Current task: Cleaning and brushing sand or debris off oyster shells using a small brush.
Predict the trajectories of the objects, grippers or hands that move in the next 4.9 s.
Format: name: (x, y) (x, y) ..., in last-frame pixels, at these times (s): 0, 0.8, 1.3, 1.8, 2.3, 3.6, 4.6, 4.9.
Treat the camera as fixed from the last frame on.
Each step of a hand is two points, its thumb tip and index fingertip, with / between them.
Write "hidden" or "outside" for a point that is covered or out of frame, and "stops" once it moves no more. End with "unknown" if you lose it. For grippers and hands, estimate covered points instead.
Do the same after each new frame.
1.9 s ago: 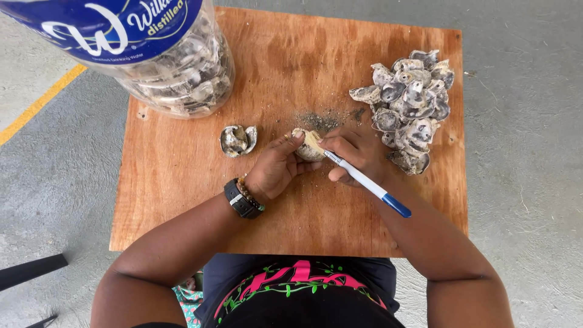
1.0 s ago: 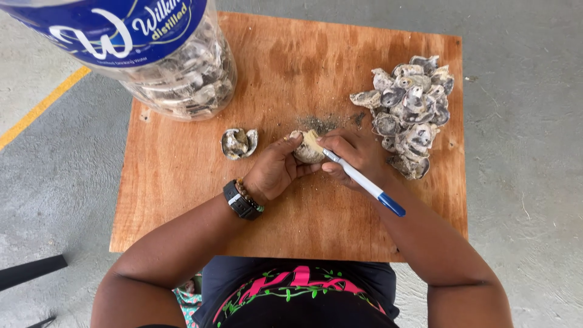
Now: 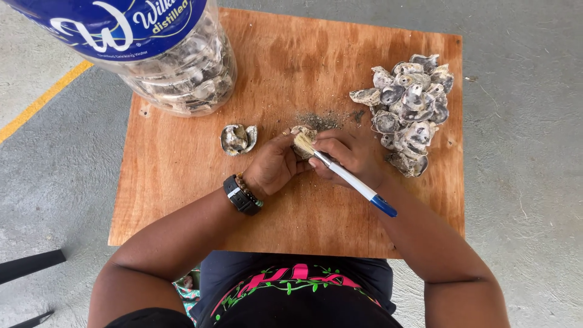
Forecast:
white and blue paintbrush: (346, 176) (374, 174) (355, 172) (350, 179) (389, 150) (384, 168) (374, 155) (364, 173)
rough cream oyster shell: (303, 142) (308, 144) (305, 142) (307, 142) (308, 133) (314, 136) (306, 128) (312, 128)
left hand: (291, 131)/(311, 131) (298, 134)/(312, 134) (295, 131)/(309, 132) (296, 130)/(312, 129) (300, 133)/(310, 132) (303, 137)/(308, 127) (297, 133)/(303, 118) (299, 134)/(305, 119)
right hand: (310, 160)/(318, 148) (328, 147)/(332, 144) (314, 152)/(322, 150) (310, 160)/(325, 160) (336, 142)/(343, 149) (332, 145)/(341, 149) (336, 135)/(341, 136) (328, 143)/(333, 139)

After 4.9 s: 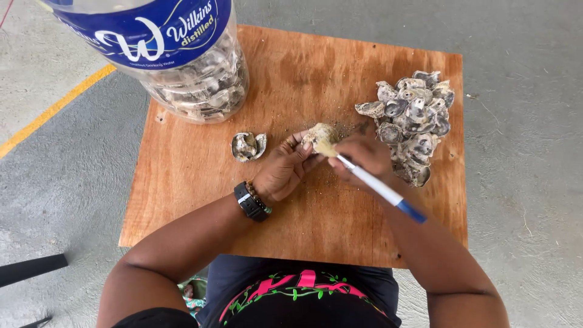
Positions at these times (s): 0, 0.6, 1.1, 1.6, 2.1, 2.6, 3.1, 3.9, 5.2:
white and blue paintbrush: (370, 180) (384, 158) (390, 155) (394, 155) (412, 150) (404, 168) (382, 177) (394, 165) (416, 141)
rough cream oyster shell: (320, 138) (317, 135) (321, 140) (321, 138) (327, 144) (323, 151) (324, 153) (317, 138) (327, 146)
left hand: (307, 143)/(314, 130) (308, 144)/(311, 131) (310, 145)/(312, 135) (311, 144)/(315, 133) (317, 154)/(319, 140) (322, 164)/(318, 146) (323, 164)/(321, 148) (308, 146)/(312, 137) (317, 155)/(317, 140)
right hand: (336, 152)/(340, 148) (344, 140)/(353, 144) (348, 132)/(357, 139) (351, 133)/(360, 139) (363, 129)/(368, 129) (356, 141)/(364, 141) (340, 153)/(349, 153) (349, 141)/(355, 139) (364, 128)/(367, 125)

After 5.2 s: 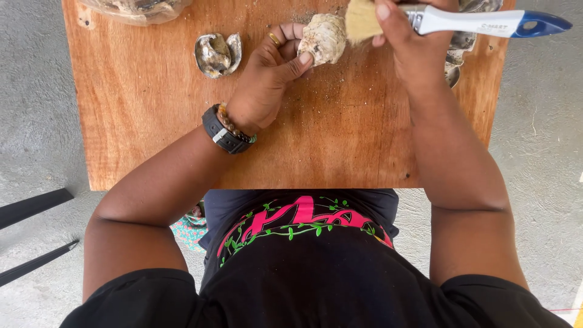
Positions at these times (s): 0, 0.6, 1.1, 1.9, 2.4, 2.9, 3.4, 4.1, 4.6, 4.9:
white and blue paintbrush: (457, 22) (413, 64) (326, 108) (385, 41) (424, 43) (403, 52) (419, 35) (415, 55) (388, 76) (439, 15)
rough cream oyster shell: (322, 39) (320, 43) (289, 7) (283, 3) (305, 35) (309, 46) (317, 46) (308, 19) (313, 18) (312, 20)
left hand: (309, 55)/(309, 31) (314, 61)/(316, 35) (277, 20)/(273, 1) (265, 8)/outside (310, 48)/(313, 23) (313, 59)/(316, 38) (317, 63)/(320, 40) (301, 41)/outside (292, 37)/(299, 10) (292, 40)/(299, 3)
right hand: (380, 4)/outside (340, 41)/(356, 35) (293, 128)/(302, 117) (325, 89)/(332, 78) (345, 33)/(354, 30) (335, 38)/(344, 36) (353, 10)/(361, 13) (344, 35)/(357, 24) (332, 40)/(347, 39) outside/(371, 3)

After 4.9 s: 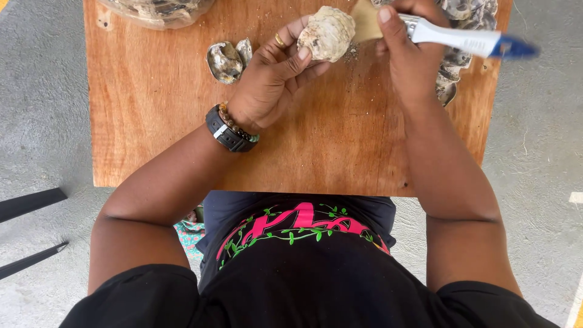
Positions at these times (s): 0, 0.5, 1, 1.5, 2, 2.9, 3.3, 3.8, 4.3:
white and blue paintbrush: (445, 36) (417, 68) (433, 77) (450, 65) (432, 84) (403, 101) (401, 96) (369, 118) (453, 81)
rough cream oyster shell: (326, 35) (330, 50) (337, 59) (336, 60) (333, 58) (320, 61) (328, 57) (325, 64) (315, 57)
left hand: (306, 51)/(314, 19) (317, 58)/(326, 16) (334, 92)/(331, 19) (331, 93)/(330, 22) (327, 89)/(325, 28) (331, 88)/(321, 51) (332, 82)/(318, 56) (331, 81)/(326, 47) (326, 63)/(318, 58)
right hand: (380, 14)/(381, 22) (347, 63)/(353, 48) (360, 50)/(376, 62) (359, 59)/(371, 64) (363, 53)/(375, 57) (343, 69)/(354, 73) (344, 65)/(356, 71) (328, 74)/(345, 82) (395, 44)/(397, 46)

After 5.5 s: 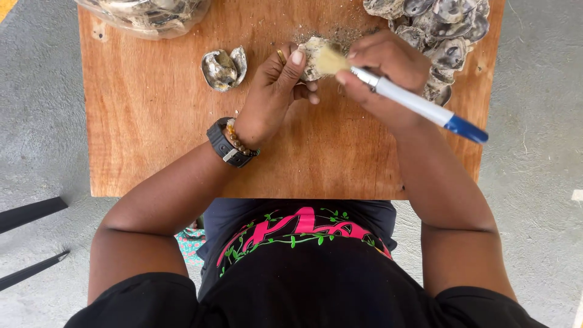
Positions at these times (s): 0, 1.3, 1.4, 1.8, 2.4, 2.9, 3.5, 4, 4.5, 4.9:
white and blue paintbrush: (399, 96) (441, 83) (417, 96) (416, 98) (382, 117) (394, 101) (406, 96) (402, 102) (378, 121) (393, 92)
rough cream oyster shell: (312, 58) (322, 70) (326, 66) (320, 64) (313, 58) (312, 57) (317, 56) (319, 47) (322, 43) (323, 49)
left hand: (295, 53)/(309, 66) (322, 85)/(317, 77) (320, 85)/(318, 76) (324, 85)/(311, 78) (316, 90)/(305, 76) (313, 83)/(303, 75) (318, 76)/(301, 72) (303, 59)/(307, 63) (293, 54)/(302, 63) (298, 59)/(305, 70)
right hand: (344, 65)/(359, 61) (370, 52)/(382, 47) (353, 75)/(364, 68) (353, 70)/(367, 62) (326, 92)/(338, 83) (340, 78)/(349, 72) (348, 61)/(363, 56) (351, 57)/(364, 53) (339, 82)/(357, 72) (350, 57)/(368, 56)

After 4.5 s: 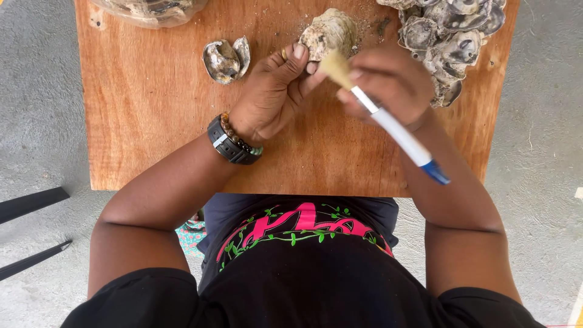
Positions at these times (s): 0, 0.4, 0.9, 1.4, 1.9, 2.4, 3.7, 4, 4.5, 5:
white and blue paintbrush: (384, 119) (400, 88) (402, 89) (408, 86) (427, 77) (404, 99) (414, 82) (397, 95) (404, 84) (407, 83)
left hand: (297, 47)/(306, 57) (302, 52)/(309, 63) (296, 48)/(305, 58) (293, 49)/(300, 59) (301, 54)/(307, 63) (305, 55)/(314, 51) (290, 46)/(304, 55) (291, 45)/(306, 55) (295, 49)/(302, 64) (311, 63)/(311, 64)
right hand: (345, 77)/(364, 67) (357, 51)/(376, 50) (358, 48)/(369, 47) (357, 52)/(373, 49) (364, 38)/(384, 34) (351, 58)/(366, 53) (365, 35)/(383, 33) (347, 65)/(363, 59) (355, 46)/(372, 44) (356, 44)/(372, 42)

